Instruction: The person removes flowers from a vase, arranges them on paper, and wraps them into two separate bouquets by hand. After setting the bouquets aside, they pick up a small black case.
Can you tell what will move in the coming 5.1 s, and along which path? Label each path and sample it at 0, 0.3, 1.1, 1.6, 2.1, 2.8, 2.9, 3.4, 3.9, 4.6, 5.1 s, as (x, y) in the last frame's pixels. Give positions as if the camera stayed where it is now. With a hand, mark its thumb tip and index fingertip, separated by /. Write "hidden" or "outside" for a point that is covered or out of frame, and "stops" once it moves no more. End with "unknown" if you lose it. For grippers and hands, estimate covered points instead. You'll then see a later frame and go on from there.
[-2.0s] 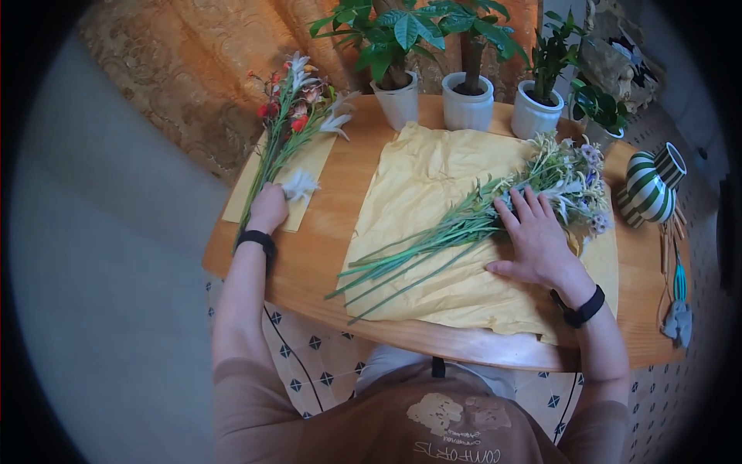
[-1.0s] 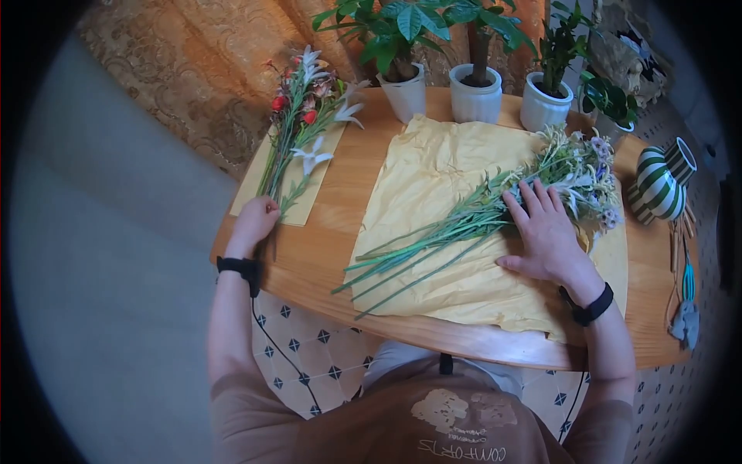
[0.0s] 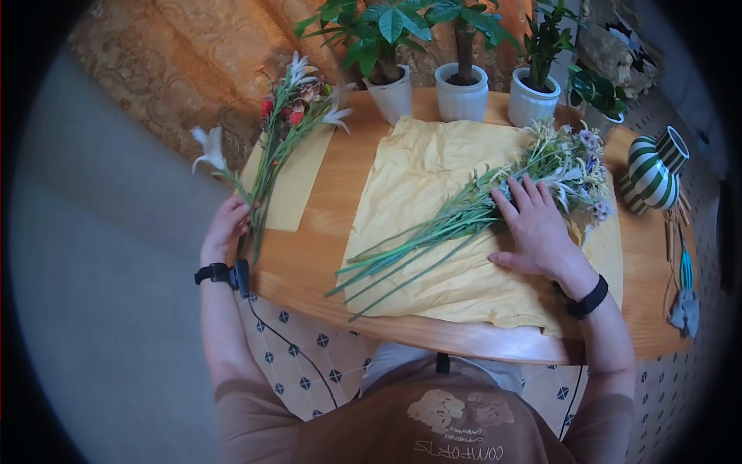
white lily stem: (227, 174) (246, 175) (288, 201) (425, 156) (524, 165) (518, 182) (518, 182) (518, 182) hidden hidden hidden
bunch of white and purple flowers: (499, 197) (499, 197) (499, 197) (499, 197) (499, 197) (512, 197) (516, 194) (517, 190) stops
crumpled yellow wrapping paper: (468, 230) (468, 230) (468, 230) (468, 230) (468, 230) (468, 230) (468, 230) (468, 230) (468, 230) (516, 245) (522, 246)
left hand: (248, 207)/(248, 205) (244, 206)/(246, 203) (288, 246)/(276, 239) (360, 210)/(363, 196) (480, 199)/(493, 178) (467, 230)/(488, 189) (472, 234)/(481, 189) (470, 235)/(481, 199) (467, 233)/(480, 193) (469, 236)/(479, 195) (469, 240)/(480, 195)

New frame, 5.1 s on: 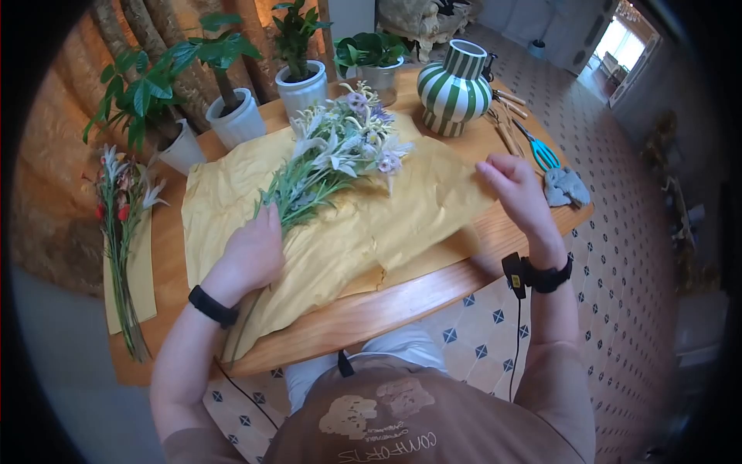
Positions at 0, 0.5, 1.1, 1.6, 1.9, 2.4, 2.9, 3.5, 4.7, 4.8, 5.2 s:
bunch of white and purple flowers: (308, 180) (309, 177) (307, 185) (311, 177) (297, 173) (306, 185) (287, 187) (290, 194) (337, 113) stops
crumpled yellow wrapping paper: (325, 230) (323, 226) (315, 231) (313, 229) (305, 222) (305, 233) (311, 229) (301, 233) (309, 212) (310, 212) (304, 215)
left hand: (274, 250)/(267, 206) (270, 250)/(266, 206) (267, 247)/(268, 208) (268, 254)/(277, 214) (264, 256)/(275, 216) (272, 258)/(284, 226) (272, 257)/(285, 226) (192, 211)/(181, 208) (329, 289)/(325, 268) (333, 292)/(325, 271) (329, 296)/(323, 277)
right hand: (476, 167)/(484, 185) (467, 134)/(458, 145) (407, 199)/(391, 195) (371, 200)/(368, 186) (353, 181)/(341, 169) (354, 177)/(341, 170) (320, 185)/(302, 177) (314, 187)/(303, 179) (331, 180)/(316, 167) (337, 174)/(325, 161) (341, 252)/(303, 222)

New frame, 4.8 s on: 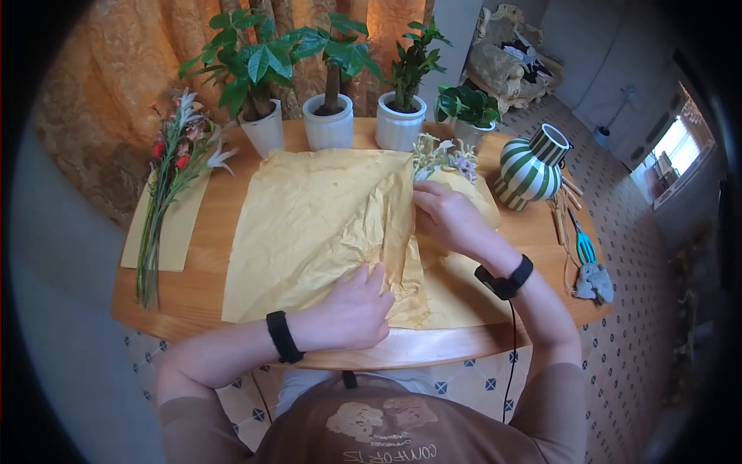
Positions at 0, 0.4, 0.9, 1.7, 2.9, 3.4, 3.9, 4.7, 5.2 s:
bunch of white and purple flowers: (438, 160) (438, 160) (438, 160) (434, 153) (446, 165) (455, 174) (450, 167) stops
crumpled yellow wrapping paper: (377, 238) (370, 238) (361, 244) (361, 239) (369, 228) (387, 229) (383, 222) stops
piece of tan twine: hidden hidden hidden hidden hidden hidden (566, 229) (578, 242) (568, 242)
left hand: (379, 317)/(378, 296) (375, 319)/(374, 301) (338, 255)/(322, 253) (339, 227)/(341, 242) (350, 271)/(341, 223) stops
right hand: (420, 215)/(414, 199) (399, 284)/(377, 247) (398, 290)/(371, 239) (395, 246)/(367, 200) (397, 254)/(386, 217) (418, 255)/(422, 201) (560, 248)/(561, 246) (587, 231)/(586, 228) (573, 240)/(570, 243)

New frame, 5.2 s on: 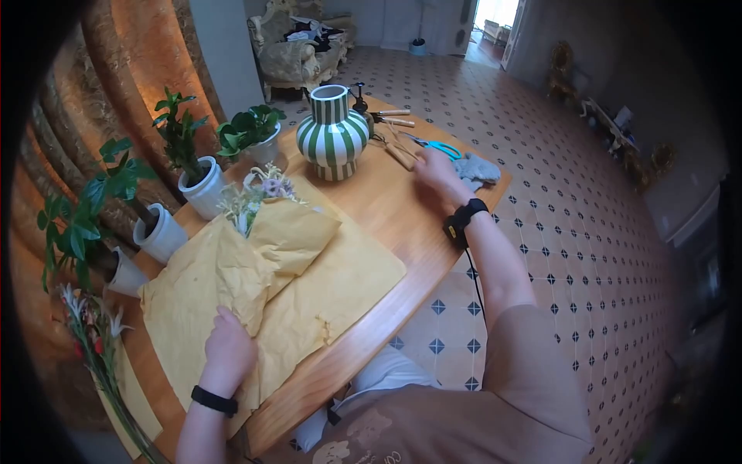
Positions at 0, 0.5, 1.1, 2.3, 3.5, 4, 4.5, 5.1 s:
bunch of white and purple flowers: (253, 197) (244, 187) (248, 202) (239, 201) (237, 199) (239, 199) (238, 197) (241, 191)
piece of tan twine: (415, 162) (206, 230) (210, 300) (224, 313) (236, 325) stops
left hand: (247, 340)/(217, 308) (243, 335)/(218, 309) (254, 345)/(212, 301) (252, 347)/(214, 297) (212, 310)/(211, 317) (225, 316)/(231, 317) (243, 319)/(253, 313) (240, 317)/(247, 311)
right hand: (417, 158)/(419, 161) (261, 234)/(229, 226) (259, 306)/(252, 300) (276, 331)/(274, 328) (283, 343)/(280, 336) (272, 345)/(268, 338) (260, 340)/(256, 331) (254, 337)/(247, 330)

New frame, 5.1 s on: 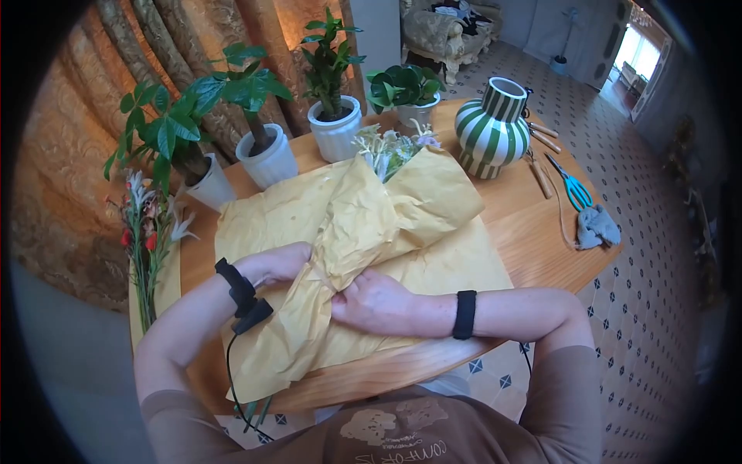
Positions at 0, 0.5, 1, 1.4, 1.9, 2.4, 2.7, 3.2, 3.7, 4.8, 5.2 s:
bunch of white and purple flowers: (390, 151) (383, 150) (357, 157) (343, 162) (377, 158) stops
crumpled yellow wrapping paper: (348, 244) (347, 245) (342, 241) (332, 247) (341, 247) stops
piece of tan twine: (323, 281) (323, 279) (321, 283) (322, 291) (330, 285) (335, 294) (357, 294) (339, 292) (330, 279) stops
left hand: (334, 279)/(342, 274) (335, 279)/(349, 271) (324, 281)/(331, 269) (323, 309)/(302, 254) (321, 315)/(315, 259) (331, 295)/(330, 288) (340, 295)/(335, 294) (329, 295)/(324, 289) (329, 302)/(326, 297) (318, 274)/(325, 262) (316, 285)/(318, 277)
right hand: (343, 307)/(338, 297) (340, 312)/(335, 300) (348, 307)/(350, 299) (350, 309)/(350, 301) (332, 288)/(335, 296) (341, 296)/(348, 301) (378, 291)/(382, 289) (363, 301)/(362, 295) (333, 280)/(339, 279) (329, 284)/(332, 279) (327, 280)/(333, 278)

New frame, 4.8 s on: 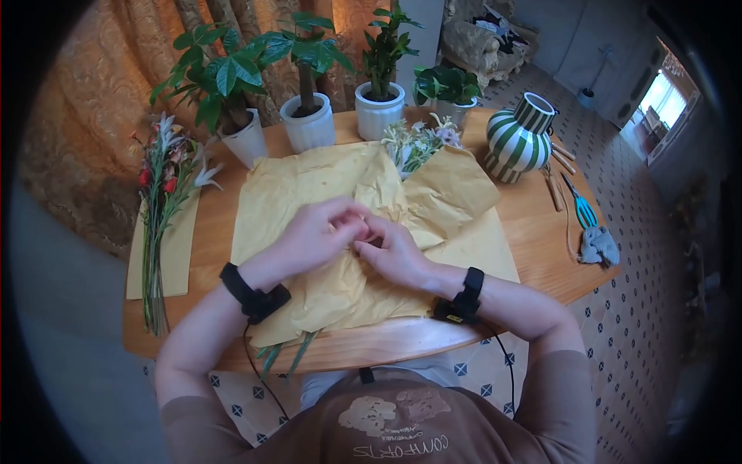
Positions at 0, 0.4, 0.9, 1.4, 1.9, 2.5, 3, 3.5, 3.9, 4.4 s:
piece of tan twine: (357, 241) (353, 241) (366, 241) (352, 239) (344, 242) (355, 237) (355, 236) (341, 227) (340, 238) (344, 237)
left hand: (353, 230)/(361, 221) (344, 244)/(347, 237) (359, 256)/(356, 251) (351, 235)/(353, 221) (349, 235)/(362, 233) (356, 248)/(357, 237) (348, 233)/(345, 229) (340, 234)/(332, 230) (339, 241)/(334, 244) (336, 240)/(341, 232)
right hand: (355, 246)/(359, 242) (354, 242)/(360, 241) (356, 242)/(363, 239) (353, 236)/(354, 228) (352, 246)/(356, 237) (357, 253)/(359, 244) (361, 265)/(365, 257) (345, 239)/(348, 239) (342, 239)/(348, 234) (347, 237)/(353, 233)

